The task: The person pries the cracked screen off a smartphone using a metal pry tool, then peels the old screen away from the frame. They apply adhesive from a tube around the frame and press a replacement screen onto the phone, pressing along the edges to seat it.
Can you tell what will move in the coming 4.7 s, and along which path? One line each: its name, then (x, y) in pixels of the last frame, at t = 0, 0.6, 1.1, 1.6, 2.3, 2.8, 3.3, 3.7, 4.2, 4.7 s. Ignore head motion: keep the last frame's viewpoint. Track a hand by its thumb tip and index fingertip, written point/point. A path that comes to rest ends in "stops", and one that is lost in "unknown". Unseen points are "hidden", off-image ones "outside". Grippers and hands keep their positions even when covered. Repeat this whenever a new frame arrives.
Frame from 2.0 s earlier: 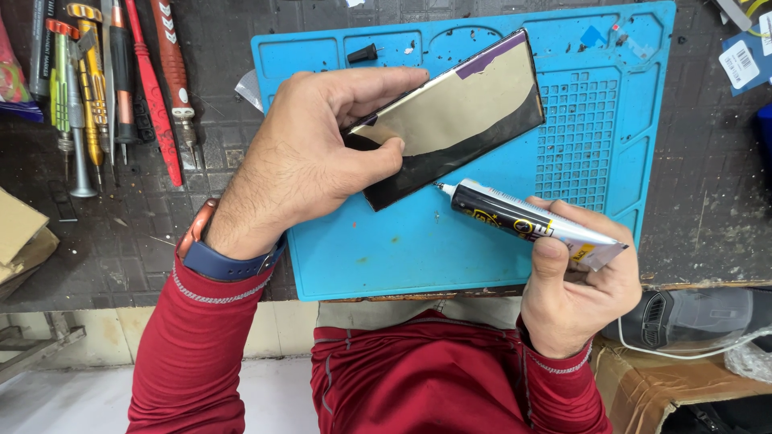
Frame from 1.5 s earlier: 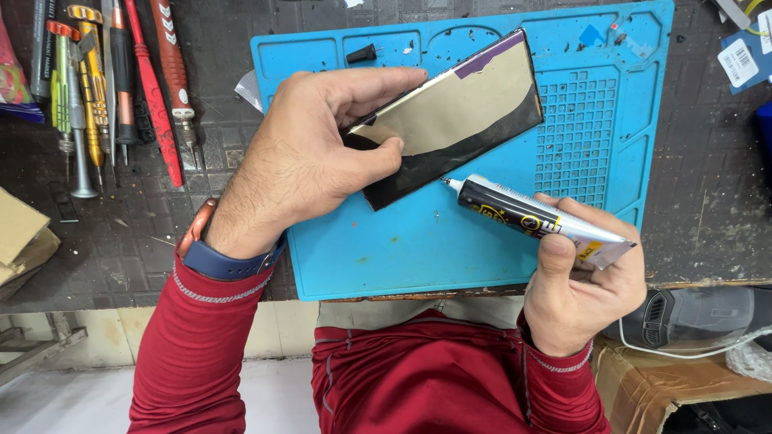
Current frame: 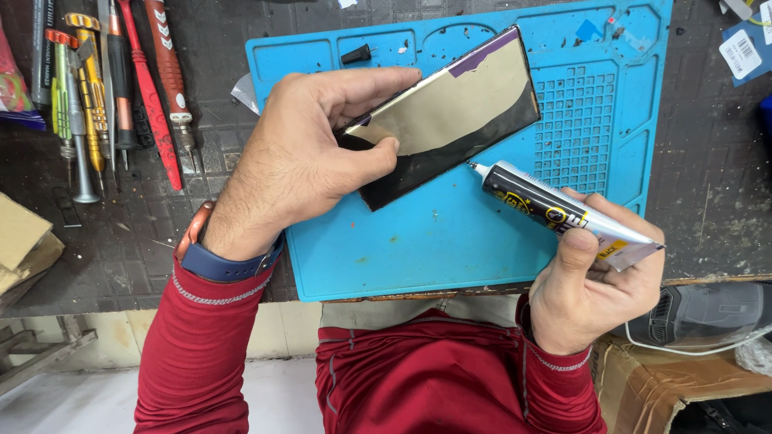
black and silver glue tube: (564, 215) (574, 210) (582, 209) (588, 208) (599, 203) (607, 199) (614, 198) (619, 195) (634, 205) (661, 202)
right hand: (576, 235)/(601, 207) (586, 233)/(612, 205) (596, 234)/(616, 208) (603, 231)/(622, 210) (614, 229)/(635, 208) (621, 225)/(645, 206) (628, 229)/(652, 206) (630, 228)/(656, 205) (662, 246)/(674, 218) (713, 235)/(685, 199)

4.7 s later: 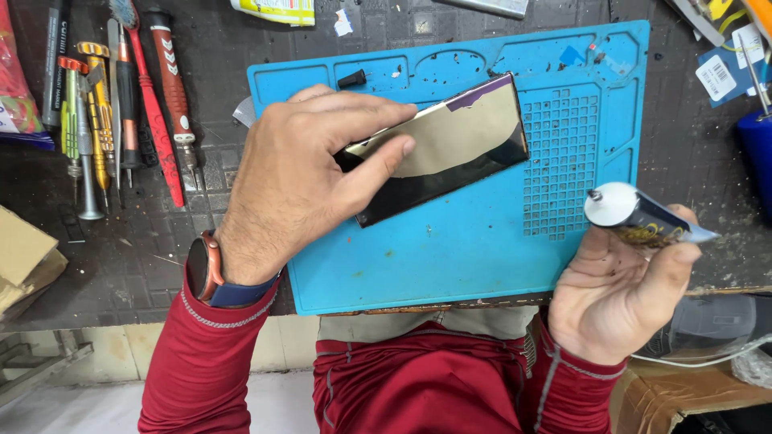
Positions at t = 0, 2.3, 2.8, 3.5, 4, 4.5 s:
black and silver glue tube: (645, 218) outside (401, 47) (424, 68) (412, 73) (495, 193)
small black glue cap: (352, 80) hidden hidden hidden hidden (631, 93)
black smartphone: (434, 151) (443, 134) stops
left hand: (405, 144)/(402, 107) outside (391, 83)/outside (411, 107)/(454, 24) (409, 112)/(414, 33) (482, 237)/(499, 160)
right hand: (696, 250)/(668, 215) outside (512, 57)/(520, 31) (531, 65)/(543, 56) (670, 2)/outside (647, 89)/(679, 64)

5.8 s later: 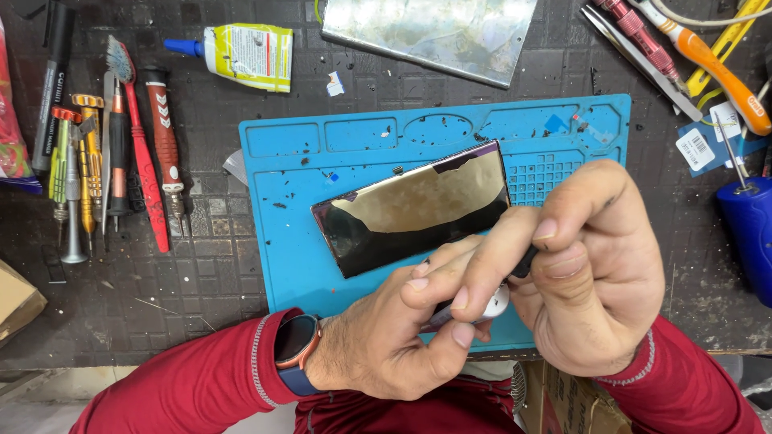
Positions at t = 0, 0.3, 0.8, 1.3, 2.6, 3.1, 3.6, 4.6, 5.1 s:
black and silver glue tube: (452, 310) (452, 314) (457, 322) (462, 333) (181, 34) stops
small black glue cap: (523, 262) (528, 267) (539, 273) (516, 319) (278, 17) (278, 17) hidden hidden hidden
black smartphone: (413, 209) (413, 209) (413, 209) (413, 209) (413, 209) (413, 209) (419, 223) (433, 220) (449, 224)
shiny replacement screen panel: (429, 31) (429, 31) (429, 31) (429, 31) (490, 25) outside outside (743, 185) (749, 183)
left hand: (470, 329)/(503, 269) (469, 327)/(497, 294) (463, 340)/(493, 281) (454, 364)/(479, 319) (370, 165)/(344, 107) (382, 292)/(327, 146) (371, 284)/(332, 201) (392, 234)/(343, 190) (394, 218)/(362, 202)
right hand: (570, 259)/(556, 237) (569, 269)/(567, 238) (581, 276)/(589, 238) (531, 323)/(523, 300) (546, 25)/outside outside outside outside (725, 25)/(629, 41)

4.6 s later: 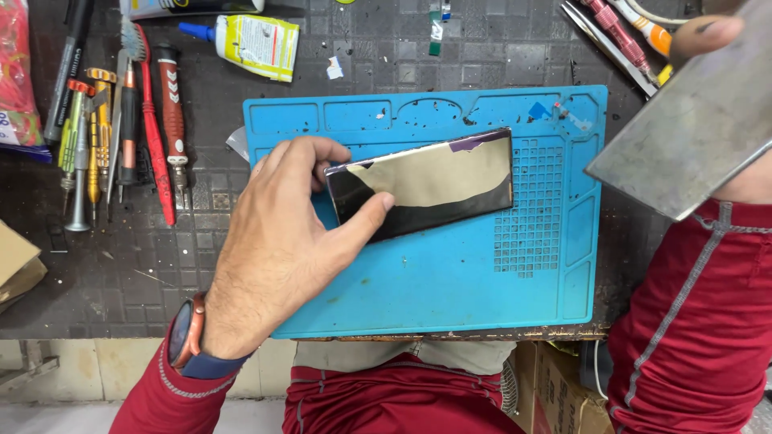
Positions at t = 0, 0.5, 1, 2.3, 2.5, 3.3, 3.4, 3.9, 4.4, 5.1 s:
black smartphone: (420, 187) (432, 188) (449, 156) (399, 155) (415, 164) (405, 159) (404, 159) (406, 160) (405, 162) (399, 168)
shiny replacement screen panel: (694, 127) (689, 119) (685, 117) (664, 74) (505, 133) (412, 162) (410, 162) (411, 164) (408, 165) (402, 170)
left hand: (381, 204)/(336, 162) (383, 185)/(353, 171) (440, 242)/(437, 87) (367, 232)/(401, 70) (403, 253)/(425, 100) (352, 257)/(363, 91) (360, 232)/(368, 95) (351, 173)/(368, 101) (350, 180)/(375, 107) (349, 183)/(376, 104)
right hand: outside (688, 6)/(601, 19) (733, 13)/(617, 13) (652, 114)/(640, 24) (477, 209)/(565, 69) (396, 219)/(419, 150) (392, 221)/(414, 153) (386, 218)/(412, 152) stops

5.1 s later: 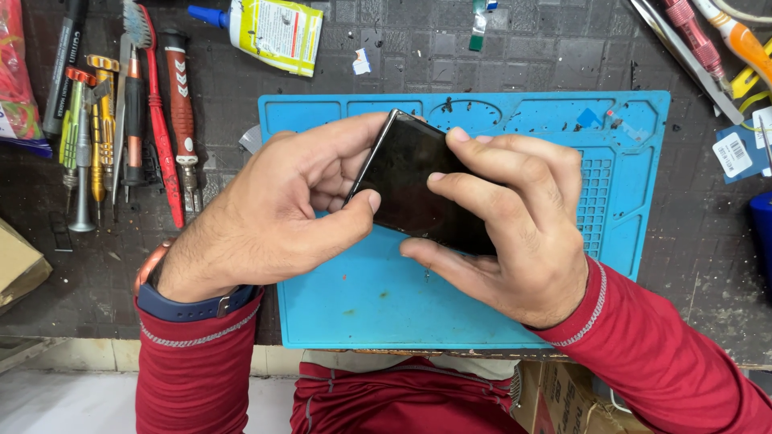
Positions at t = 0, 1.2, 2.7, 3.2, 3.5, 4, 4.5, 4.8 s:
black smartphone: (428, 184) (480, 185) (446, 207) (446, 209) (446, 207) (453, 135) (483, 174) (483, 171)
shiny replacement screen panel: (431, 186) (480, 188) (446, 207) (446, 209) (446, 207) (453, 135) (483, 177) (483, 172)
left hand: (374, 203)/(408, 116) (439, 194)/(446, 153) (413, 166)/(418, 140) (414, 174)/(406, 164) (409, 180)/(405, 157) (367, 131)/(356, 90) (439, 190)/(422, 156) (428, 184)/(429, 154)
right hand: (406, 237)/(442, 173) (480, 192)/(491, 167) (474, 168)/(461, 142) (470, 177)/(455, 145) (467, 177)/(453, 141) (508, 166)/(530, 137) (511, 179)/(524, 157) (509, 172)/(525, 157)

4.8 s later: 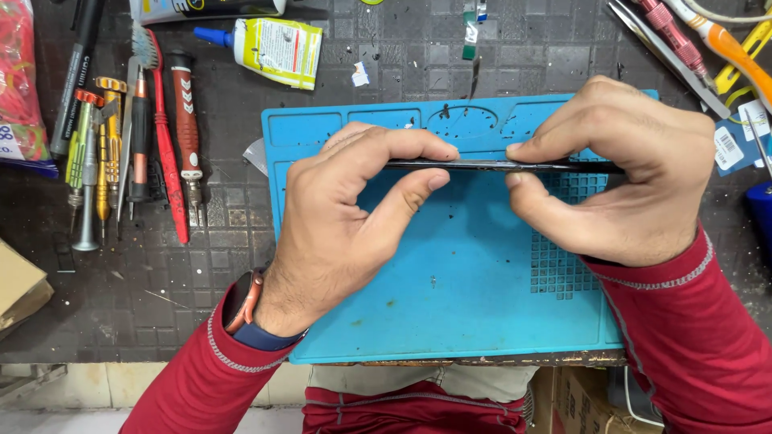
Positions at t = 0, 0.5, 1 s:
black smartphone: (495, 166) (491, 165) (555, 113)
shiny replacement screen panel: (495, 168) (491, 167) (555, 113)
left hand: (440, 182)/(440, 152) (439, 177)/(436, 149) (397, 151)/(393, 120)
right hand: (520, 168)/(536, 151) (517, 166)/(537, 154) (551, 153)/(587, 84)

